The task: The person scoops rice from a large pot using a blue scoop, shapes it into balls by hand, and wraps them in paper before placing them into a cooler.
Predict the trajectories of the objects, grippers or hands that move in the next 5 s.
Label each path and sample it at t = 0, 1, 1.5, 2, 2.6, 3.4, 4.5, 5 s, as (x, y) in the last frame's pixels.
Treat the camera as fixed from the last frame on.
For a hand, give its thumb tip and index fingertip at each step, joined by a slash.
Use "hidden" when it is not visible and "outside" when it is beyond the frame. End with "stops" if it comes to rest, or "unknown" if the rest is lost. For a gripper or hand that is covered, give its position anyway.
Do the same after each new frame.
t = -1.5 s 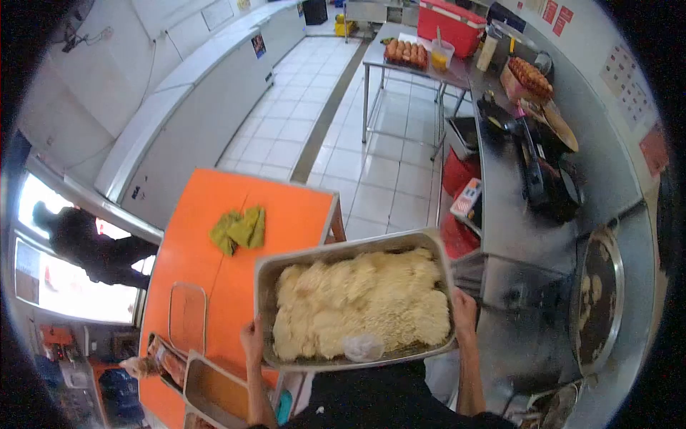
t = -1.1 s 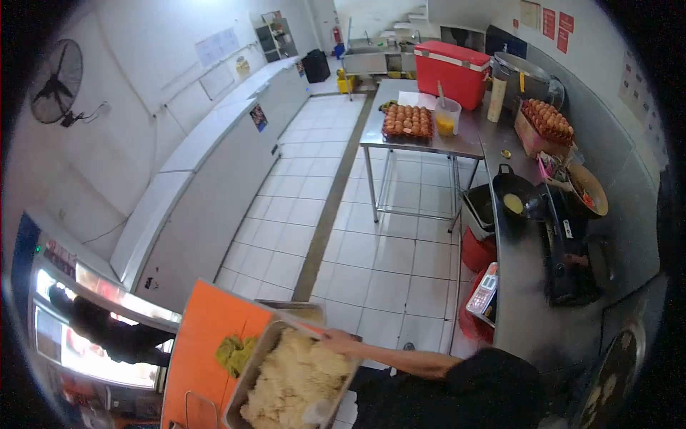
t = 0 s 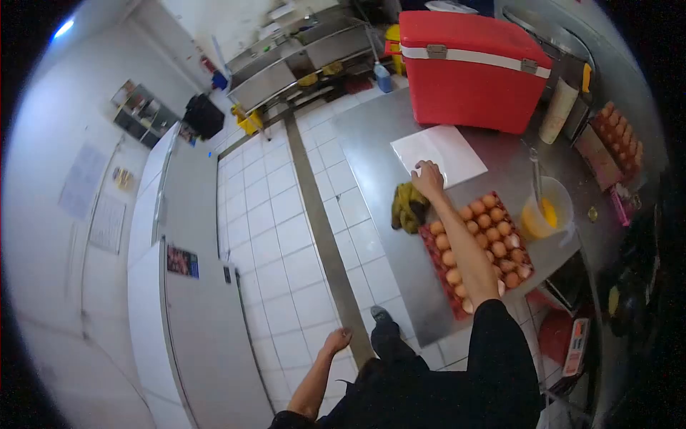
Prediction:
stack of white wrapping paper: (438, 157) (366, 95) (348, 41) (408, 31) (476, 66) (376, 38) (253, 83) (215, 100)
left hand: (351, 332)/(349, 332) (323, 77)/(333, 82) (354, 34)/(355, 38) (422, 5)/(424, 5) (471, 60)/(476, 67) (379, 33)/(380, 37) (249, 76)/(248, 81) (214, 99)/(214, 102)
right hand: (412, 177)/(418, 173) (363, 67)/(375, 69) (368, 59)/(380, 61) (422, 33)/(427, 40) (462, 62)/(462, 68) (373, 22)/(369, 27) (258, 83)/(256, 85) (215, 97)/(213, 98)

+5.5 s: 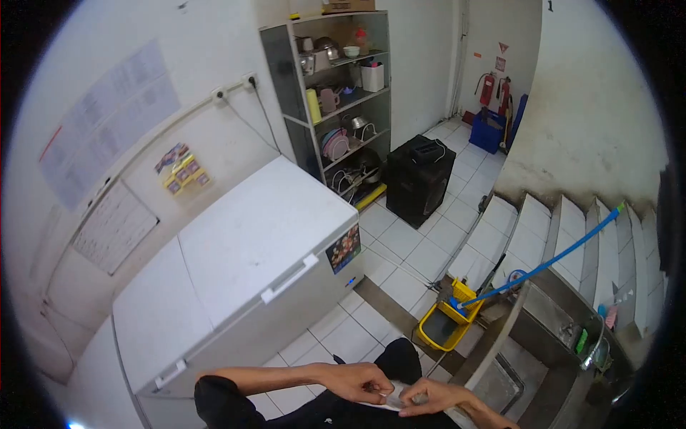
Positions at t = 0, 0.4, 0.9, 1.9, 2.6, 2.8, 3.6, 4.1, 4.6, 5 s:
stack of white wrapping paper: (394, 397) (435, 222) (418, 121) (414, 117) (416, 103) (411, 117) (391, 109) (384, 122) (397, 114) (407, 108)
left hand: (384, 402)/(369, 397) (430, 221)/(411, 217) (402, 111)/(394, 121) (410, 119)/(406, 121) (410, 102)/(408, 103) (407, 114)/(406, 115) (386, 112)/(380, 111) (375, 125)/(372, 120) (387, 109)/(388, 101) (381, 70)/(377, 65)
right hand: (400, 414)/(415, 409) (441, 241)/(452, 249) (430, 124)/(427, 131) (409, 121)/(408, 119) (410, 106)/(407, 105) (408, 122)/(404, 121) (397, 109)/(400, 113) (385, 113)/(387, 117) (391, 118)/(390, 113) (407, 108)/(407, 104)

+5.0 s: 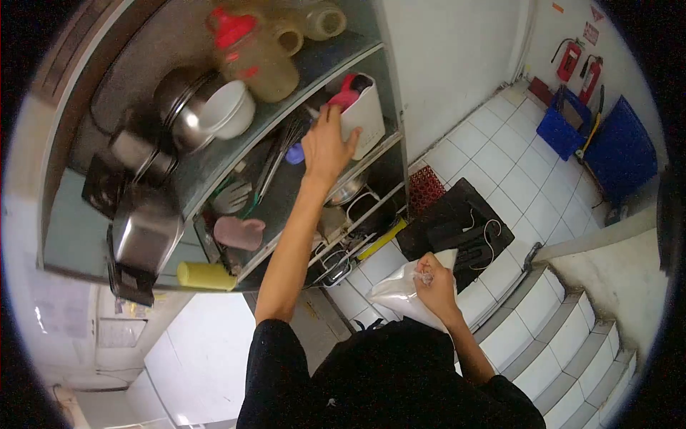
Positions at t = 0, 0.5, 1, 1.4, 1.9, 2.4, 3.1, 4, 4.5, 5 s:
stack of white wrapping paper: (413, 290) (395, 180) (413, 226) (427, 260) (393, 278) (285, 414) outside outside hidden outside
blue plastic scoop: hidden hidden hidden (318, 96) (316, 266) outside outside outside outside outside
white plastic utensil holder: (359, 116) (288, 163) (287, 168) (287, 168) (287, 168) hidden hidden hidden hidden hidden
left hand: (359, 131)/(344, 113) (275, 171)/(254, 164) (358, 81)/(343, 74) (343, 102)/(339, 103) (315, 296)/(306, 305) outside outside outside unknown
right hand: (416, 277)/(421, 269) (393, 167)/(385, 146) (414, 206)/(411, 190) (426, 235)/(424, 221) (379, 257)/(372, 247) (268, 407)/(262, 407) outside outside unknown

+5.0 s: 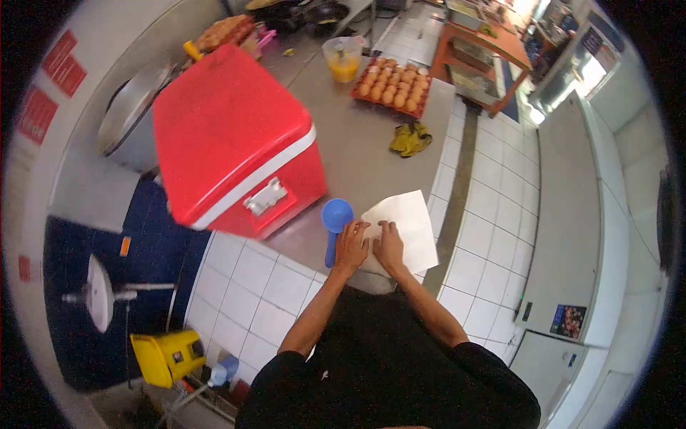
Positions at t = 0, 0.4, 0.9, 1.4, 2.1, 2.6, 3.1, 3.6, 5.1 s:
stack of white wrapping paper: (399, 234) (404, 224) (403, 227) (368, 235) (390, 214) (391, 232) (390, 269) (374, 270) (399, 286)
left hand: (364, 239)/(364, 224) (372, 208)/(373, 198) (369, 226)/(366, 230) (345, 242)/(343, 255) (355, 273)/(354, 277) (358, 261)/(353, 260) (351, 299)/(344, 297) (334, 287)/(323, 284) (363, 290)/(356, 287)
right hand: (379, 240)/(381, 226) (384, 213)/(385, 209) (374, 219)/(377, 213) (347, 231)/(347, 227) (377, 214)/(376, 207) (378, 273)/(381, 269) (382, 310)/(380, 305) (410, 252)/(410, 253) (438, 267)/(427, 268)

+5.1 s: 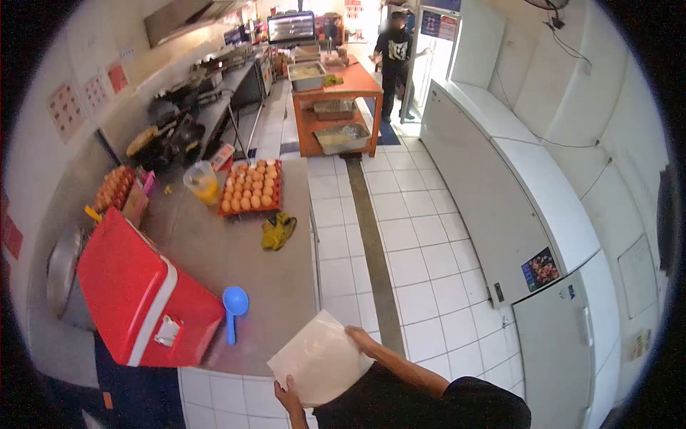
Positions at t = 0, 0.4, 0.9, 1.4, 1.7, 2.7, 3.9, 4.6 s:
stack of white wrapping paper: (319, 359) (291, 368) outside (133, 389) (122, 351) (90, 333) (133, 316) (137, 305)
red cooler with hinged lid: (145, 295) (145, 295) (145, 295) (145, 295) (141, 282) (161, 244) stops
clear plastic wrapper: hidden hidden hidden hidden hidden (167, 321) hidden (163, 345)
left hand: (289, 375)/(285, 375) (265, 393)/(261, 388) outside (111, 400)/(113, 400) (105, 356)/(107, 357) (75, 343)/(71, 332) (113, 338)/(115, 333) (132, 329)/(134, 319)
right hand: (346, 327)/(340, 332) (319, 331)/(318, 336) (186, 399)/(190, 401) (141, 354)/(146, 357) (137, 328)/(137, 319) (171, 328)/(172, 328) (133, 292)/(135, 288) (157, 345)/(158, 340)

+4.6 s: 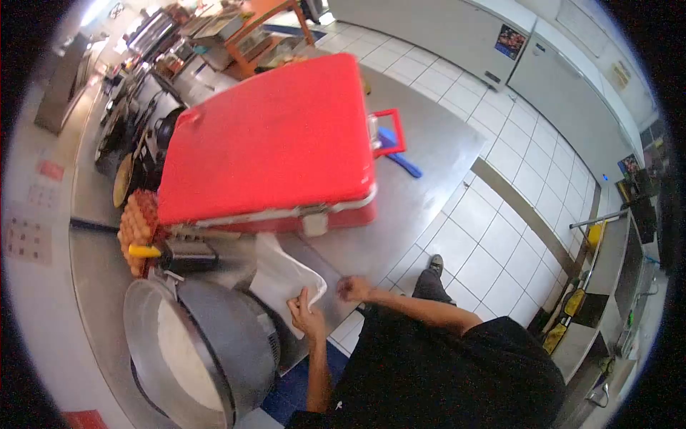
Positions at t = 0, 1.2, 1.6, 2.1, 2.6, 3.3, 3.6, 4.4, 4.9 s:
blue plastic scoop: (394, 152) (271, 359) (172, 368) (171, 353) (168, 349) (196, 363) stops
left hand: (313, 306)/(306, 289) (294, 376)/(283, 368) (168, 381)/(156, 362) (162, 352)/(162, 346) (159, 349)/(158, 344) (303, 219)/(302, 212) (296, 213)/(303, 212) (292, 212)/(305, 207) (290, 181)/(288, 159)
right hand: (344, 294)/(339, 291) (451, 241)/(450, 243) (341, 283)/(344, 282) (299, 211)/(269, 199) (239, 147)/(213, 143) (357, 200)/(346, 194) (352, 200)/(342, 193) (350, 194)/(344, 167) (353, 132)/(342, 106)

